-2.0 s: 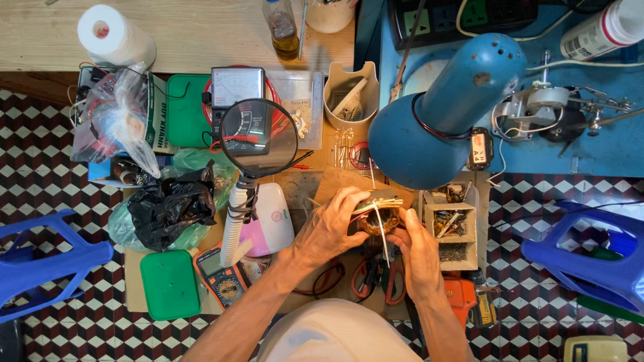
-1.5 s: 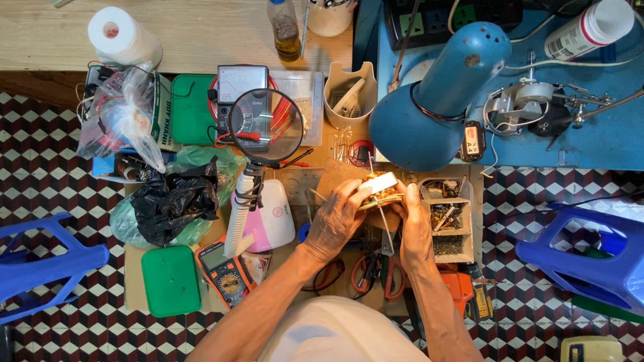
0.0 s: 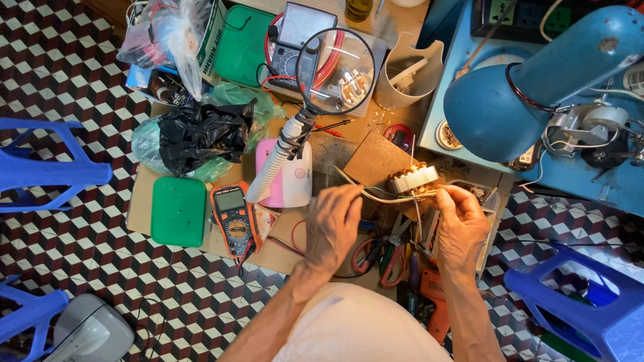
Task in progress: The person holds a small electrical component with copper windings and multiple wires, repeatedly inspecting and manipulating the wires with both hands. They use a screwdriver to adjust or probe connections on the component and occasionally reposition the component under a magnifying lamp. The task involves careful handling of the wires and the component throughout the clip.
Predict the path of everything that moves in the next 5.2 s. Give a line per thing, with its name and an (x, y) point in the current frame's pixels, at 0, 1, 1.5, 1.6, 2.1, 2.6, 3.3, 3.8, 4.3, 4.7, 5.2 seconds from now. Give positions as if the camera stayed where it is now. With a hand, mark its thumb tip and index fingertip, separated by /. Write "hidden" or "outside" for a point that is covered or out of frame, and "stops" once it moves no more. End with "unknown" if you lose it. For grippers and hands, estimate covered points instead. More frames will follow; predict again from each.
motor stator with copper windings and lead wires: (414, 181) (418, 184) (421, 187) (421, 187) (420, 188) (419, 189) (417, 187) (416, 193) (413, 194) (415, 195) (417, 198)
left hand: (360, 201)/(360, 186) (395, 210)/(385, 208) (401, 210)/(398, 207) (401, 211)/(398, 208) (404, 210)/(400, 207) (404, 211)/(398, 210) (408, 202)/(393, 179) (415, 216)/(414, 199) (409, 219)/(421, 203) (409, 219)/(421, 207) (413, 221)/(423, 210)
right hand: (442, 194)/(442, 186) (446, 196)/(448, 189) (448, 212)/(452, 205) (448, 212)/(453, 205) (451, 204)/(452, 198) (452, 203)/(448, 198) (448, 210)/(445, 206) (441, 219)/(440, 215) (437, 220)/(432, 212) stops

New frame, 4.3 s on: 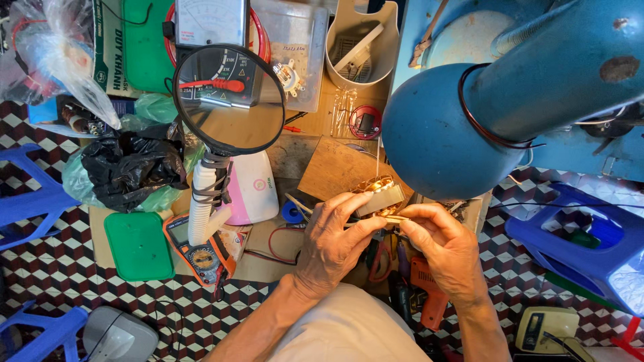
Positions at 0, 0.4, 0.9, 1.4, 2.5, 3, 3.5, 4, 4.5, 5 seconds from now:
left hand: (373, 233)/(382, 217) (373, 232)/(382, 222) (378, 232)/(386, 224) (378, 236)/(387, 227) (376, 235)/(385, 226) (375, 234)/(384, 226) (376, 234)/(383, 225) (317, 246)/(310, 235) (349, 240)/(356, 239) (352, 230)/(352, 224)
right hand: (408, 224)/(402, 213) (407, 220)/(402, 214) (407, 222)/(400, 216) (404, 223)/(400, 216) (416, 221)/(406, 214) (410, 219)/(404, 212) (415, 219)/(408, 214) (414, 218)/(408, 208) (428, 217)/(418, 207) (415, 223)/(408, 211)

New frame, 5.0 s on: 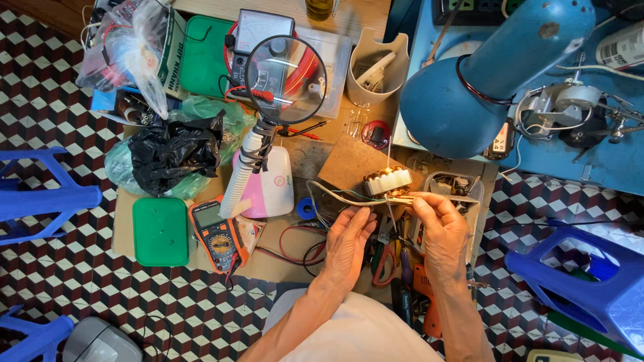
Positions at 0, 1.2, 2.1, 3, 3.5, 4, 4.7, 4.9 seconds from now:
left hand: (363, 212)/(363, 209) (351, 193)/(352, 189) (351, 190)/(352, 185) (351, 194)/(351, 192) stops
right hand: (419, 202)/(414, 195) (411, 208)/(414, 182) (403, 212)/(407, 194) (402, 214)/(405, 203) (406, 211)/(410, 204) (401, 211)/(405, 205) stops

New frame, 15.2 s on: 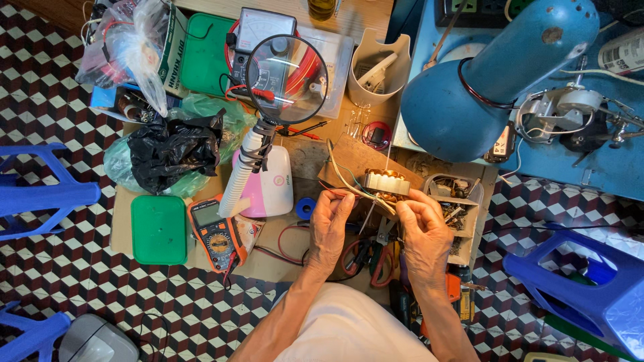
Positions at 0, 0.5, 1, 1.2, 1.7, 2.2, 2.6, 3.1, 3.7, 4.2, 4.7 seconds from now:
left hand: (349, 197)/(349, 197) (350, 198)/(350, 197) (346, 201)/(347, 195) (342, 231)/(336, 227) (387, 218)/(398, 175) (386, 211)/(387, 177) (387, 209)/(388, 178) (384, 212)/(386, 181) (387, 211)/(387, 179) (347, 234)/(339, 225) (358, 210)/(361, 202)
right hand: (401, 207)/(397, 206) (399, 205)/(395, 206) (402, 207)/(397, 206) (419, 214)/(408, 207) (398, 222)/(406, 198) (405, 206)/(408, 188) (399, 217)/(396, 205) (396, 219)/(393, 209) (398, 208)/(393, 206) (399, 205)/(395, 205) (406, 200)/(402, 198)

